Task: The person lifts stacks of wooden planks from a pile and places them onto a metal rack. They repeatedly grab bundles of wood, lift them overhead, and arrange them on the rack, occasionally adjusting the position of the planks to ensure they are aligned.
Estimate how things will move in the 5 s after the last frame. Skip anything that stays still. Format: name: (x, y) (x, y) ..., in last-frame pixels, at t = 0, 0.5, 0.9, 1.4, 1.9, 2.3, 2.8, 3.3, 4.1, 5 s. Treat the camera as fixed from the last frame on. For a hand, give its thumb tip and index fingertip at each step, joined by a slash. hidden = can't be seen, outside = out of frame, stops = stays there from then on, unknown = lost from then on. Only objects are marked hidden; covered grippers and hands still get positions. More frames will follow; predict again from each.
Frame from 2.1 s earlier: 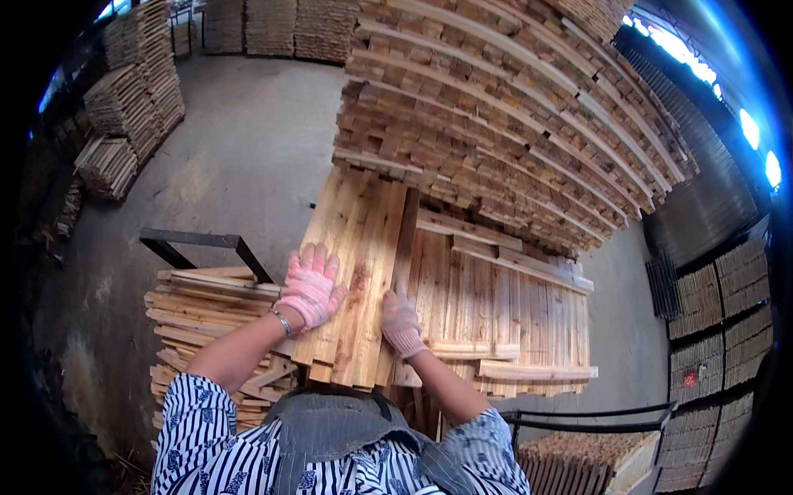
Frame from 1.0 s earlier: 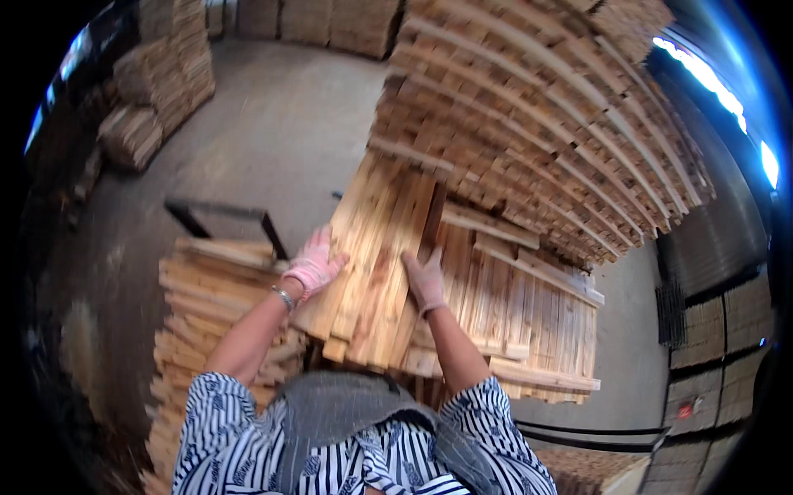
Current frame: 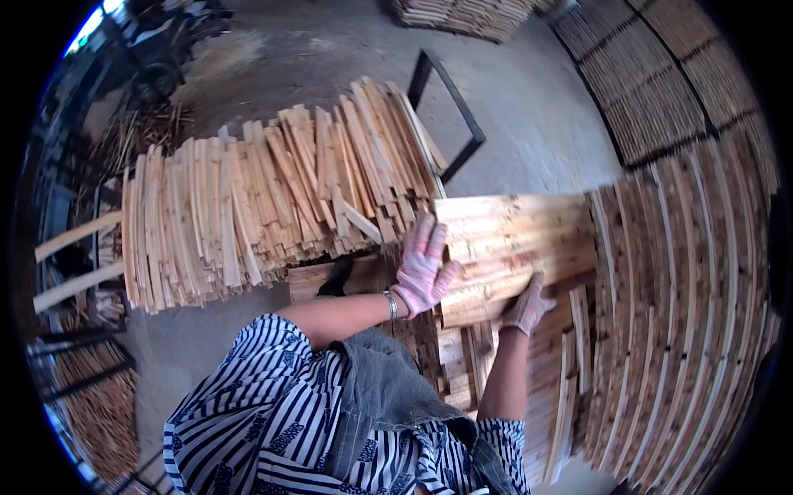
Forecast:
bundle of wooden planks: (320, 179) (320, 179) (311, 170) (299, 185) (298, 191) (297, 224) (291, 212) (312, 118) (658, 110) (558, 405)
left hand: (454, 266)/(443, 224) (322, 245)/(310, 246) (300, 194)/(290, 209) (284, 215)/(293, 222) (279, 208)/(285, 217) (282, 238)/(292, 247) (270, 228)/(272, 227) (270, 172)/(280, 163) (563, 209)/(587, 168) (565, 397)/(557, 396)
right hand: (539, 273)/(551, 300) (358, 275)/(372, 257) (327, 185)/(351, 189) (294, 218)/(321, 213) (311, 191)/(304, 203) (309, 229)/(302, 240) (291, 228)/(287, 230) (295, 169)/(346, 138) (589, 240)/(653, 217) (574, 418)/(578, 411)

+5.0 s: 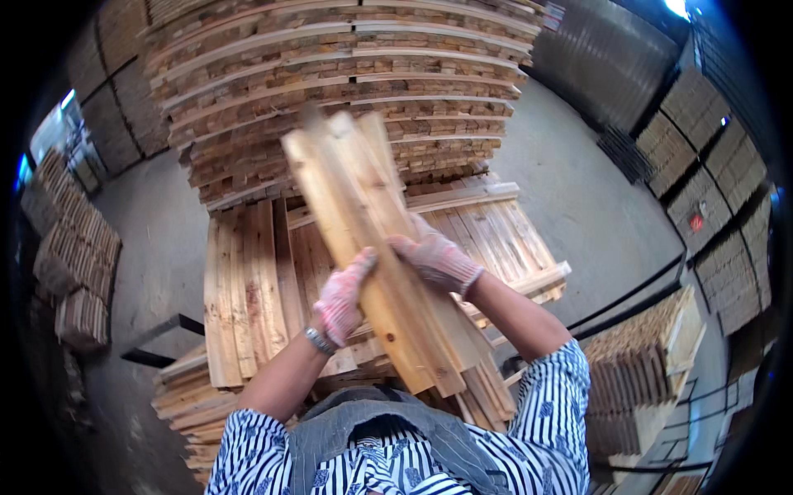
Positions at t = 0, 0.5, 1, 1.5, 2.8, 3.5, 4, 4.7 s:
bundle of wooden planks: (384, 254) (430, 272) (399, 273) (414, 277) (464, 270) (486, 254) (477, 245) (328, 285)
left hand: (371, 252)/(378, 253) (389, 259)/(387, 268) (351, 276)/(315, 256) (303, 294)/(277, 267) (294, 289)/(279, 275) stops
right hand: (395, 235)/(399, 219) (472, 261)/(490, 231) (402, 261)/(406, 229) (424, 268)/(432, 240) (300, 289)/(310, 264) (476, 274)/(490, 234) (471, 256)/(479, 232) (321, 285)/(330, 246)

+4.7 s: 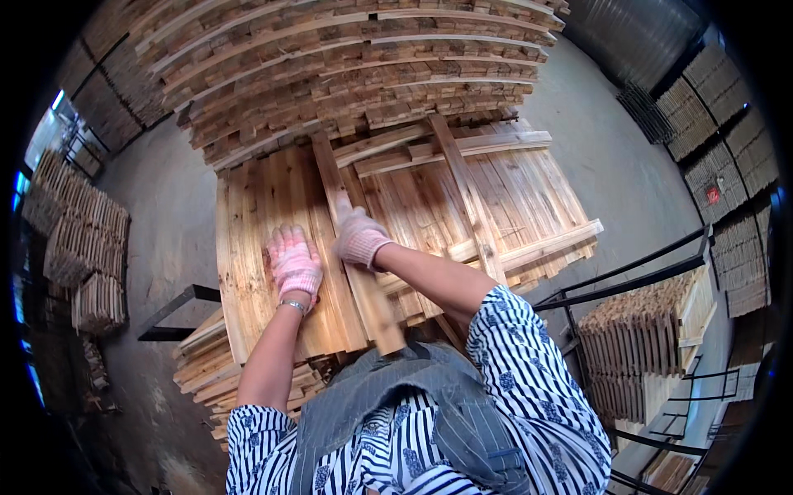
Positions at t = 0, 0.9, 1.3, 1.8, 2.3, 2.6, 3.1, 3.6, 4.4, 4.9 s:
single narrow wooden plank: (471, 204) (483, 217) (502, 151) (487, 148) (520, 175) (520, 175) (520, 175) (479, 152) (396, 231) hidden
left hand: (312, 249)/(296, 232) (303, 249)/(289, 231) (299, 254)/(286, 236) (296, 258)/(284, 238) (297, 255)/(286, 237) (292, 258)/(280, 238) (289, 264)/(277, 248) (306, 254)/(290, 236) (331, 225)/(315, 211) (285, 415)/(289, 407)
right hand: (343, 242)/(351, 199) (457, 201)/(474, 178) (481, 160)/(475, 144) (486, 162)/(477, 154) (477, 154)/(467, 147) (469, 153)/(459, 146) (469, 164)/(463, 144) (515, 181)/(510, 159) (399, 191)/(406, 174) (280, 411)/(270, 389)

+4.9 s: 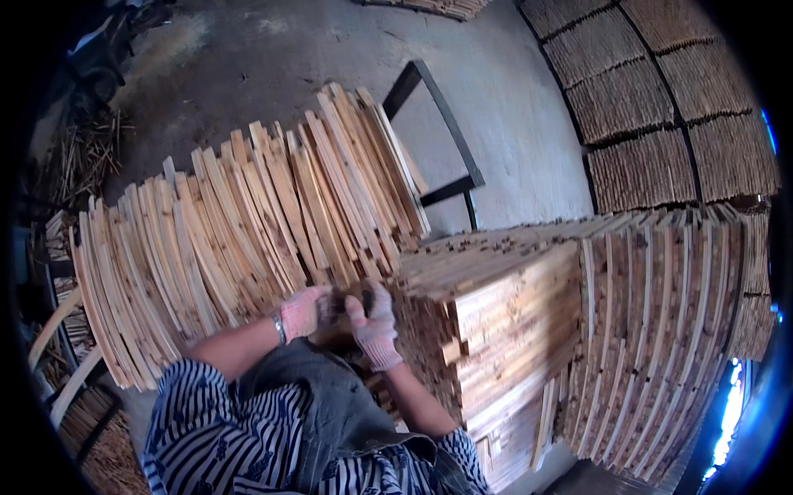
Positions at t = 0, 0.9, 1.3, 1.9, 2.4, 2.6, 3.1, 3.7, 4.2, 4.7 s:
bundle of wooden planks: (349, 179) (350, 177) (348, 181) (310, 213) (304, 265) (311, 273) (322, 189) (677, 229) (620, 315) (584, 345)
left hand: (331, 291)/(343, 297) (346, 208)/(341, 219) (359, 204)/(339, 213) (291, 251)/(295, 256) (290, 289)/(296, 290) (297, 285)/(304, 287) (271, 254)/(269, 234) (600, 380)/(622, 290) (570, 391)/(591, 364) (597, 373)/(593, 354)
right hand: (350, 301)/(371, 282) (360, 201)/(386, 195) (360, 207)/(378, 208) (317, 236)/(327, 231) (321, 283)/(316, 279) (319, 292)/(326, 284) (365, 318)/(361, 246) (584, 411)/(635, 343) (569, 390)/(620, 373) (608, 398)/(602, 368)

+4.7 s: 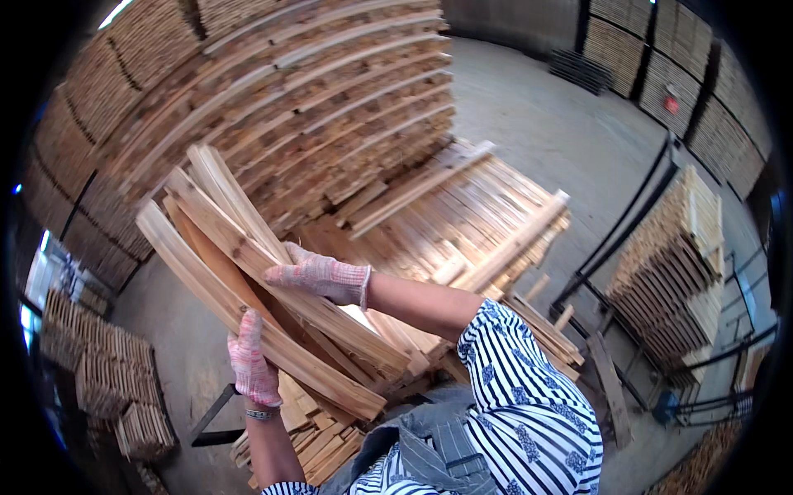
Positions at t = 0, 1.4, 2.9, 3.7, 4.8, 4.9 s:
bundle of wooden planks: (266, 291) (438, 226) (451, 241) (438, 228) (489, 199) (489, 197)
left hand: (252, 313)/(253, 303) (426, 236)/(375, 239) (362, 283)/(346, 265) stops
right hand: (267, 277)/(270, 262) (439, 212)/(440, 187) (391, 260)/(394, 243) (420, 225)/(418, 206) (486, 206)/(492, 178) (485, 203)/(494, 177)

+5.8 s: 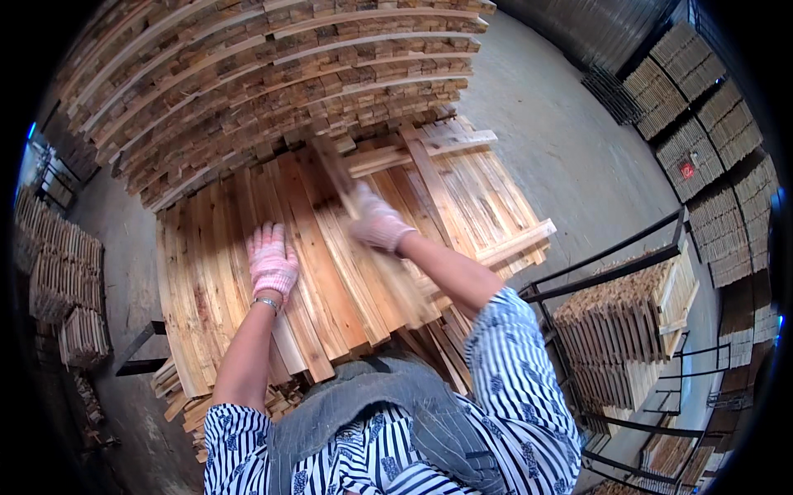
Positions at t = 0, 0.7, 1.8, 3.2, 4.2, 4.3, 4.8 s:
bundle of wooden planks: (359, 241) (348, 239) (248, 364) hidden hidden hidden hidden
bundle of wooden planks: hidden hidden (148, 399) (198, 339) (200, 354) (185, 365) (185, 392)
left hand: (288, 247)/(278, 226) (293, 245)/(281, 222) (270, 412)/(272, 406) (351, 442)/(357, 440) (214, 404)/(219, 408) (192, 381)/(207, 391) (205, 398)/(212, 395)
right hand: (350, 223)/(363, 183) (361, 221)/(376, 192) (239, 427)/(230, 422) (187, 324)/(200, 313) (191, 346)/(206, 332) (189, 351)/(202, 337) (204, 397)/(213, 376)

